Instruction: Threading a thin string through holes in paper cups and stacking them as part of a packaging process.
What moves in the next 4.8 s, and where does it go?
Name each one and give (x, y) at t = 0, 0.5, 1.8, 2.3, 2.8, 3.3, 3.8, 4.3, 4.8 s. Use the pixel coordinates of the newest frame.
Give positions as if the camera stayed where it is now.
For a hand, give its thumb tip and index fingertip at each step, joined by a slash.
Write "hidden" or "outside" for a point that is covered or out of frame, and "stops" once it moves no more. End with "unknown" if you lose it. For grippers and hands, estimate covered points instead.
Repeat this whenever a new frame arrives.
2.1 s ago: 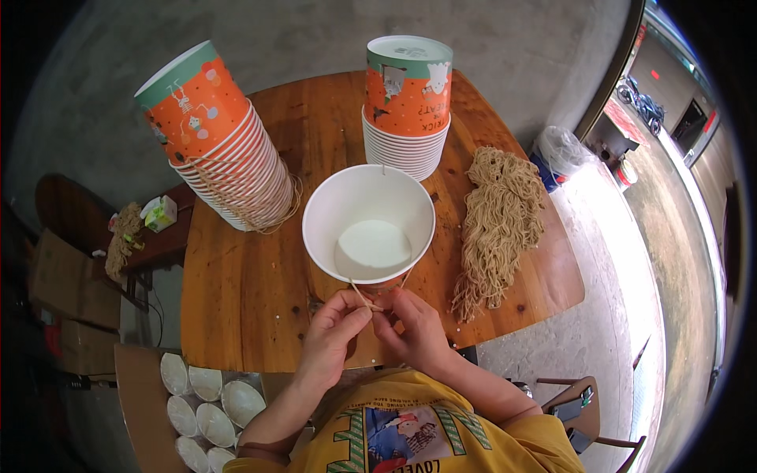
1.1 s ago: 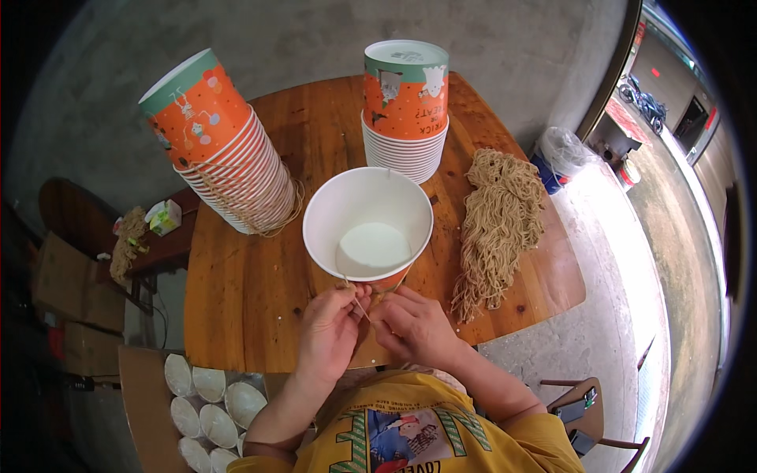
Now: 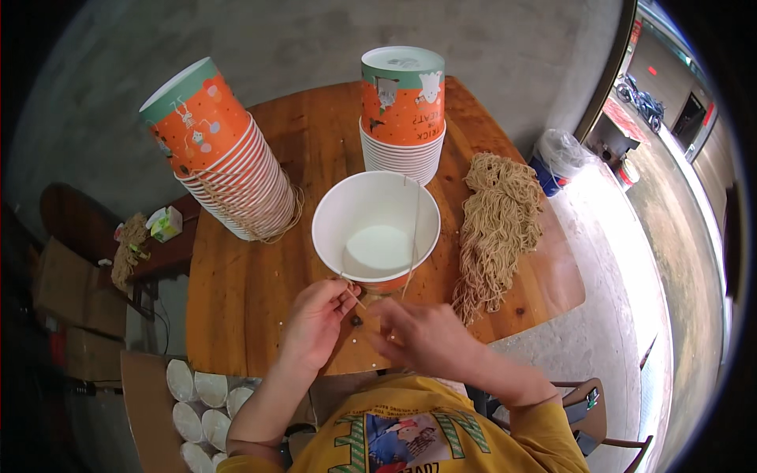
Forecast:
orange and green paper cup: (376, 234) (386, 233) (196, 122) (135, 66) (154, 80) (172, 102) (186, 118) (193, 115) (193, 115)
thin tan string: (405, 290) (389, 300) hidden (221, 80) (200, 119) (214, 145) hidden hidden hidden
left hand: (336, 281)/(343, 282) (340, 273)/(346, 278) (166, 207)/(126, 135) (124, 97)/(96, 74) (133, 109)/(126, 83) (147, 126)/(151, 105) (163, 141)/(166, 122) (205, 234)/(198, 218) (395, 191)/(381, 150)
right hand: (377, 332)/(381, 315) (372, 329)/(362, 317) (288, 68)/(293, 83) (212, 45)/(210, 21) (211, 101)/(202, 68) (231, 131)/(215, 106) (243, 156)/(230, 137) (405, 90)/(406, 70) (409, 60)/(413, 46)

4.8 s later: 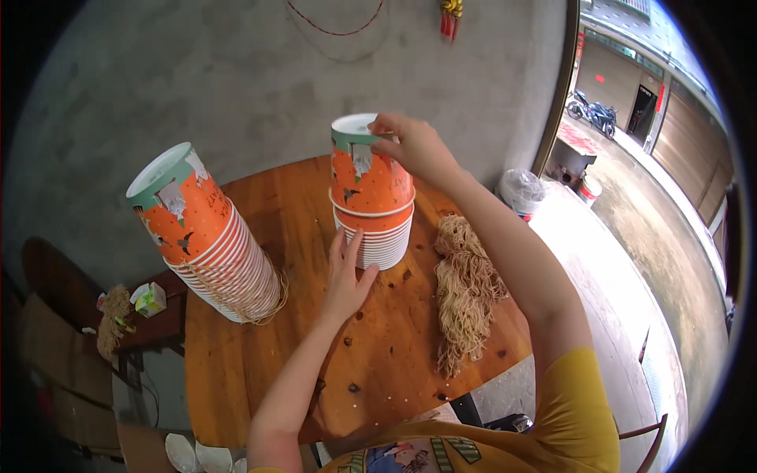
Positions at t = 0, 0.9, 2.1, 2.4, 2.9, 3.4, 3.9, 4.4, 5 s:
orange and green paper cup: (370, 168) (333, 296) (324, 302) (322, 300) (326, 301) (321, 303) stops
bundle of tan strings: (466, 291) (469, 285) (463, 278) (451, 285) (458, 295) (452, 293) stops
thin tan string: hidden hidden hidden hidden hidden (404, 346) (365, 386) (352, 384) (368, 350)
left hand: (375, 266)/(359, 231) (305, 312)/(305, 302) (330, 335)/(332, 322) (333, 337)/(335, 324) (342, 347)/(345, 329) (368, 399)/(372, 385) (348, 398)/(348, 400) (345, 387)/(338, 383) (330, 352)/(330, 339)
right hand: (378, 145)/(381, 130) (462, 245)/(484, 249) (484, 309)/(495, 284) (469, 318)/(472, 297) (445, 351)/(451, 346) (375, 399)/(373, 395) (391, 367)/(400, 364) (356, 389)/(356, 388) (360, 352)/(367, 355)

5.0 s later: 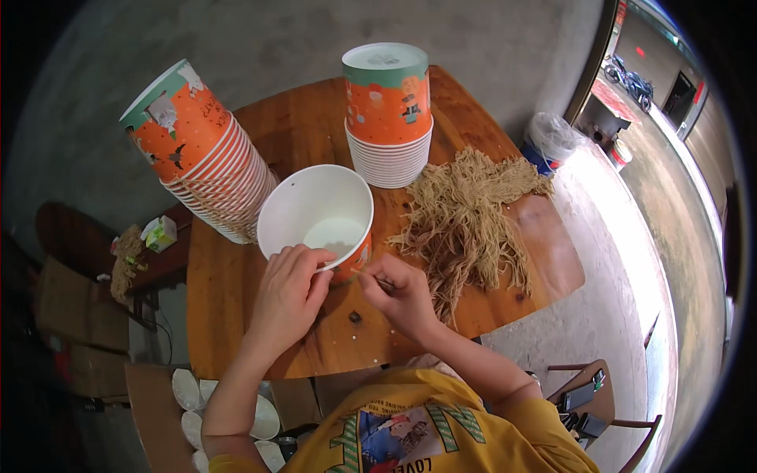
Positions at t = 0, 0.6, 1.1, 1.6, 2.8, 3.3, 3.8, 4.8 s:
orange and green paper cup: (318, 225) (319, 225) (320, 224) (318, 227) (306, 227) (304, 227) (316, 231) (298, 257)
thin tan string: (369, 276) (352, 293) (352, 283) (356, 267) (365, 256) (347, 236) (365, 250) (357, 258)
left hand: (326, 276)/(325, 260) (344, 297)/(343, 291) (338, 289)/(337, 274) (338, 280)/(339, 256) (342, 241)/(336, 244) (347, 247)/(351, 227) (360, 254)/(366, 253) (357, 271)/(358, 277)
right hand: (360, 277)/(367, 281) (357, 298)/(354, 302) (359, 287)/(359, 287) (359, 272)/(364, 267) (369, 259)/(375, 255) (355, 243)/(353, 247) (374, 230)/(369, 246) (367, 263)/(367, 256)

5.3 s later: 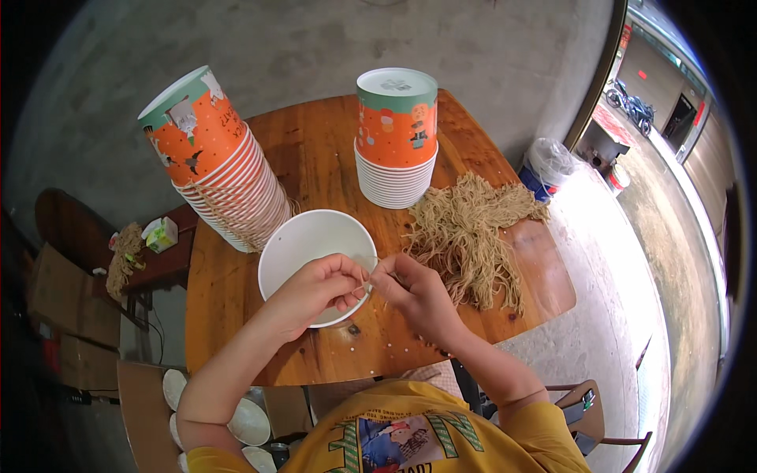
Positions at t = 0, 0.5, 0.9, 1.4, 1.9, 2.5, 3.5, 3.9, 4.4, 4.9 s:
thin tan string: (368, 283) (369, 282) (364, 286) (370, 291) (381, 283) (369, 285) (377, 282) (387, 281) (384, 281) (377, 283)
left hand: (355, 280)/(363, 281) (364, 281)/(359, 283) (360, 277)/(360, 280) (360, 286)/(362, 272) (360, 284)/(367, 260) (359, 288)/(359, 282) (372, 286)/(369, 267) (372, 283)/(369, 264) stops
right hand: (374, 279)/(378, 280) (376, 280)/(380, 281) (370, 296)/(368, 296) (388, 283)/(403, 232) (375, 290)/(382, 285) (376, 294)/(380, 289) (381, 285)/(386, 287) (386, 289)/(398, 277) (386, 287)/(389, 276) (382, 288)/(387, 280)

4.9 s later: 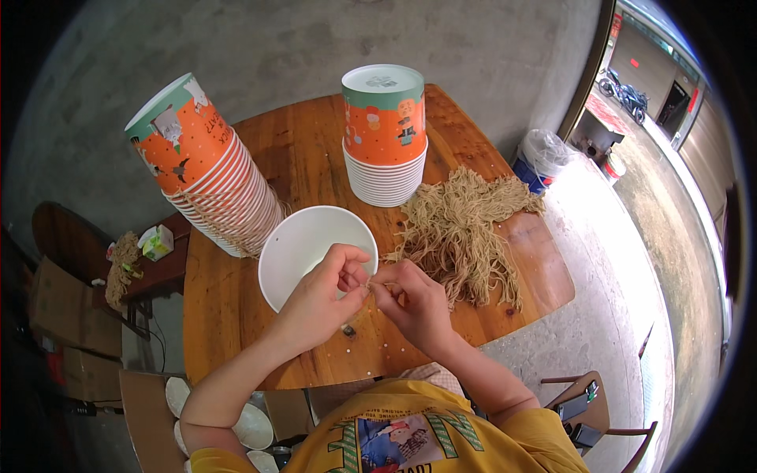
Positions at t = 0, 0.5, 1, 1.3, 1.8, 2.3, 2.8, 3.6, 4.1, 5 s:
orange and green paper cup: (318, 264) (318, 264) (318, 264) (318, 264) (311, 261) (319, 264) (316, 259) (337, 243) (336, 248) (328, 259)
thin tan string: (369, 284) (374, 287) (369, 296) (368, 296) (357, 301) (367, 326) (353, 332) (328, 350) (344, 309) (363, 262)
left hand: (364, 289)/(362, 262) (364, 286)/(364, 281) (359, 281)/(356, 280) (358, 280)/(356, 279) (350, 276)/(350, 270) (349, 326)/(361, 323) (347, 311)/(356, 315) (331, 312)/(330, 309) (327, 292)/(315, 285) (373, 334)/(374, 335)
right hand: (375, 288)/(379, 281) (379, 292)/(384, 290) (376, 304)/(379, 305) (373, 309)/(375, 310) (359, 314)/(360, 321) (363, 360)/(361, 361) (354, 363)/(360, 363) (336, 403)/(341, 400) (404, 355)/(395, 390) (420, 256)/(388, 296)

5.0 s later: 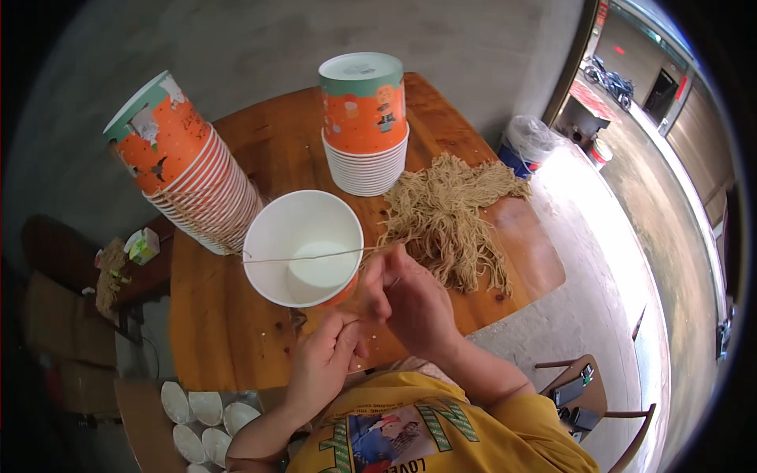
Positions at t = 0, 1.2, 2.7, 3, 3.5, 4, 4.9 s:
orange and green paper cup: (304, 251) (283, 257) stops
thin tan string: (343, 253) (334, 251) (295, 258) (307, 259) (307, 260) (294, 254) (301, 249)
left hand: (358, 326)/(360, 327) (287, 316)/(283, 306) (305, 316)/(314, 265) (307, 313)/(314, 266) (308, 313)/(314, 269) (318, 282)/(319, 284) (321, 268)/(327, 264)
right hand: (401, 244)/(370, 287) (417, 228)/(406, 231) (344, 299)/(341, 289) (345, 293)/(344, 287) (339, 293)/(345, 290) (337, 292)/(342, 288) (357, 265)/(347, 255)

